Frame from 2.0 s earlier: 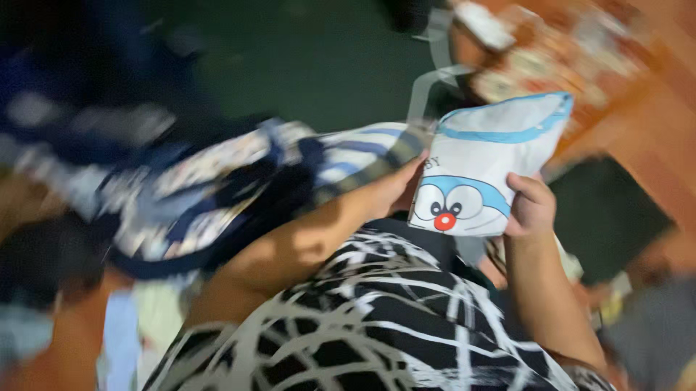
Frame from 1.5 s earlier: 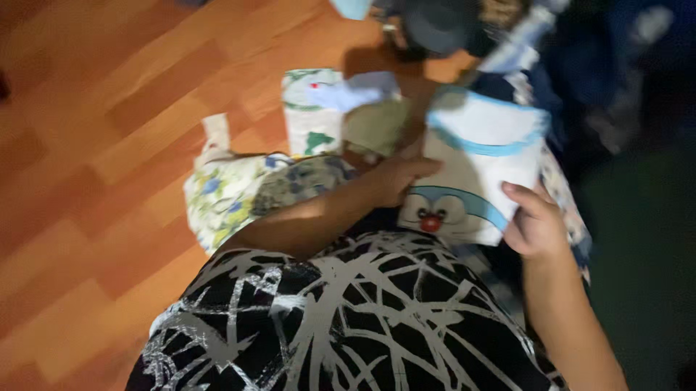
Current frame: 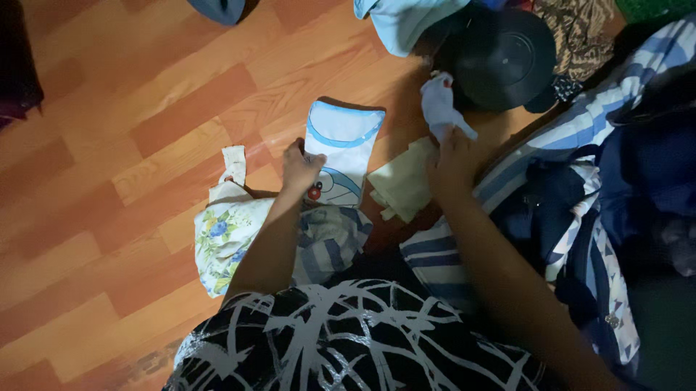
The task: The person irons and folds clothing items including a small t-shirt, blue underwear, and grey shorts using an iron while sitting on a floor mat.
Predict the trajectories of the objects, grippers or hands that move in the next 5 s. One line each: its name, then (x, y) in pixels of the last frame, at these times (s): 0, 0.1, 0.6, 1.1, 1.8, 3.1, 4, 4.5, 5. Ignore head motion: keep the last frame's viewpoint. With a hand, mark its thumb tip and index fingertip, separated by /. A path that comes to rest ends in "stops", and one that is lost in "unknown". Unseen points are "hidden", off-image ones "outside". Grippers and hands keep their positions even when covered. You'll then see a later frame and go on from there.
white Doraemon t-shirt: (340, 154) (340, 155) (276, 106) (279, 118) (288, 91) stops
light blue sock: (442, 106) (433, 114) (436, 133) (460, 165) stops
left hand: (322, 157)/(301, 141) (326, 161)/(300, 146) (271, 112)/(268, 112) (349, 145)/(323, 115) (614, 258)/(629, 227) (611, 251)/(607, 245) outside outside outside
right hand: (431, 153)/(451, 122) (428, 159)/(449, 130) (421, 170)/(440, 136) (431, 205)/(461, 163) outside outside outside outside outside

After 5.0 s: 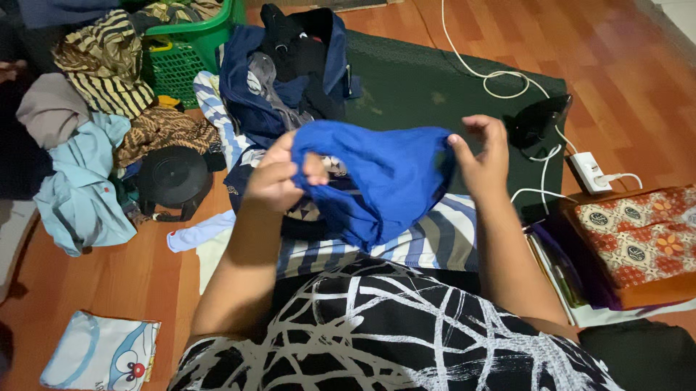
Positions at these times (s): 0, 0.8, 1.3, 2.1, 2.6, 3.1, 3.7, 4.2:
blue underwear: (375, 176) (386, 178) (378, 202) (385, 157) (366, 124) (347, 162) (311, 183) (289, 192)
left hand: (289, 168)/(314, 143) (389, 213)/(369, 198) (367, 192)/(375, 182) (285, 136)/(276, 118) (263, 90)/(251, 77) (228, 132)/(228, 111) (240, 204)/(241, 189) (311, 218)/(308, 196)
right hand: (455, 137)/(467, 127) (394, 176)/(400, 145) (395, 196)/(395, 178) (491, 135)/(488, 116) (464, 114)/(469, 91) (471, 109)/(463, 97) (394, 182)/(390, 173) (313, 182)/(306, 164)

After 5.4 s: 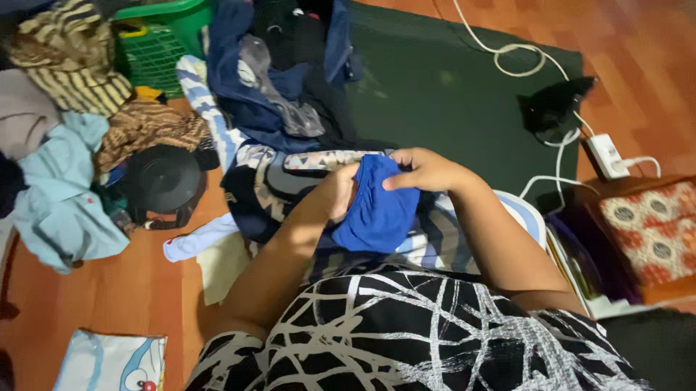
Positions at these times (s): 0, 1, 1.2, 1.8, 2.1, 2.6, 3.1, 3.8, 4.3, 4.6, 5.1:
blue underwear: (377, 204) (586, 256) (642, 308) (569, 304) (567, 300) (554, 310) stops
grey patterned shorts: (277, 92) (277, 92) (277, 92) (277, 92) (277, 92) (277, 92) (271, 103) (342, 109) (418, 145) (422, 154) (432, 158)
light grey Nike sock: (247, 73) (247, 73) (247, 73) (247, 73) (247, 73) (247, 73) (247, 73) (286, 127) (384, 168) (400, 205) (356, 162)
navy blue garment: (289, 83) hidden hidden hidden hidden hidden (280, 111) (263, 117) (291, 135) stops
left hand: (367, 166)/(385, 176) (555, 247)/(560, 232) (576, 268)/(579, 258) (532, 219)/(528, 218) (508, 207)/(511, 206) (330, 113)/(317, 95) (299, 139)/(286, 126) (318, 154)/(317, 138) (353, 182)/(346, 146) (386, 213)/(365, 175) (336, 163)/(337, 153)
right hand: (389, 190)/(380, 170) (577, 275)/(592, 251) (642, 322)/(678, 311) (560, 326)/(602, 319) (533, 310)/(535, 283) (551, 263)/(554, 253) (337, 148)/(331, 140) (351, 111)/(353, 88) (457, 111)/(445, 101) (460, 120)/(438, 111) (492, 119)/(468, 110)

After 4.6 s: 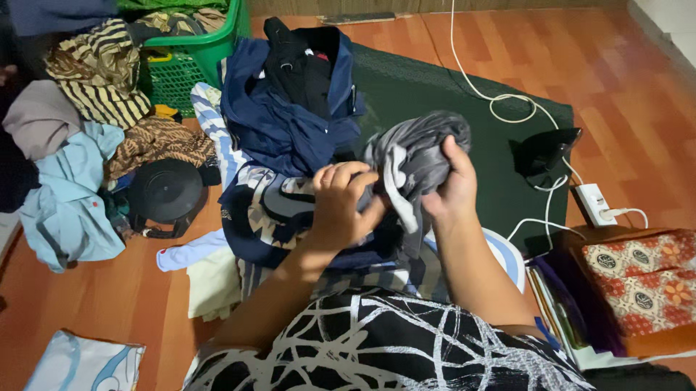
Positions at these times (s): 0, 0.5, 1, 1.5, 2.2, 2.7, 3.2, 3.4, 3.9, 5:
grey patterned shorts: (419, 168) (428, 174) (441, 186) (417, 215) (364, 141) (352, 210) (354, 213) (365, 223) (390, 195) (411, 177)
light grey Nike sock: (398, 187) (361, 165) (281, 54) (283, 85) stops
left hand: (384, 212)/(367, 175) (341, 170)/(342, 162) (273, 82)/(260, 73) (361, 190)/(387, 183) (267, 156)/(264, 152) (337, 210)/(341, 190) (360, 233)/(367, 200) (348, 245)/(342, 217) (319, 200)/(307, 186) (279, 154)/(258, 130)
right hand: (454, 137)/(435, 129) (482, 140)/(461, 131) (487, 142)/(470, 137) (465, 181)/(453, 142) (482, 145)/(495, 131) (362, 233)/(367, 201) (373, 235)/(379, 225) (393, 249)/(406, 234) (442, 168)/(465, 156) (547, 153)/(571, 143)

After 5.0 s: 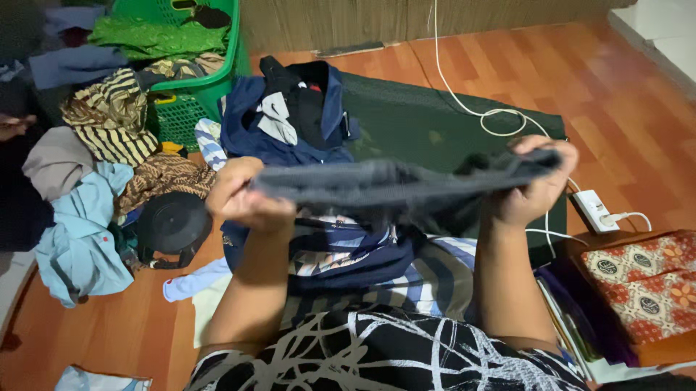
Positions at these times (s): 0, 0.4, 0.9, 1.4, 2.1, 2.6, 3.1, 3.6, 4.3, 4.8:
grey patterned shorts: (402, 190) (396, 214) (415, 150) (445, 80) (442, 127) (444, 101) (423, 152) (422, 152) (412, 164) (406, 170)
left hand: (260, 178)/(239, 158) (386, 157)/(385, 129) (424, 132)/(395, 60) (402, 43)/(401, 30) (415, 56)/(421, 35) (388, 102)/(404, 83) (398, 188)/(401, 184) (387, 191)/(397, 170) (397, 157)/(391, 139) (396, 169)/(370, 153)
right hand: (515, 156)/(536, 145) (381, 156)/(395, 123) (479, 136)/(482, 126) (506, 30)/(503, 17) (498, 65)/(493, 60) (496, 116)/(496, 107) (454, 186)/(454, 185) (452, 202)/(444, 179) (432, 149)/(435, 140) (428, 171)/(445, 157)

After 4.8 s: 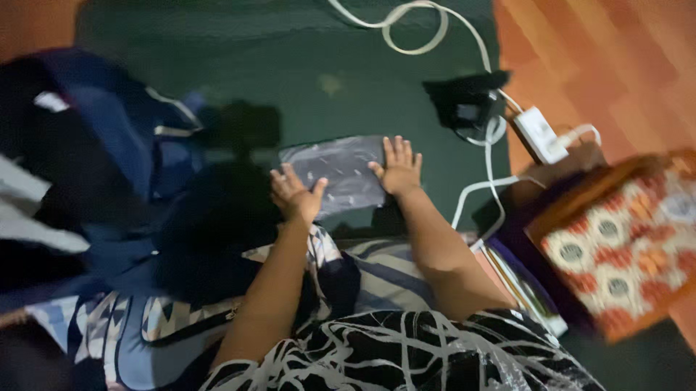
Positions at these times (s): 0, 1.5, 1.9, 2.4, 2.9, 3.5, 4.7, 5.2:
grey patterned shorts: (339, 174) outside outside outside outside outside hidden hidden
light grey Nike sock: (30, 209) (30, 209) (30, 209) (30, 209) (30, 209) (30, 209) (56, 212) hidden
navy blue garment: (114, 255) (114, 255) (114, 255) (114, 255) (114, 255) (114, 255) (114, 255) (122, 275)
left hand: (325, 179)/(282, 162) outside/(193, 387) outside outside outside outside outside outside
right hand: (368, 163)/(387, 136) outside/(290, 386) outside outside outside outside outside (93, 377)/(75, 328)

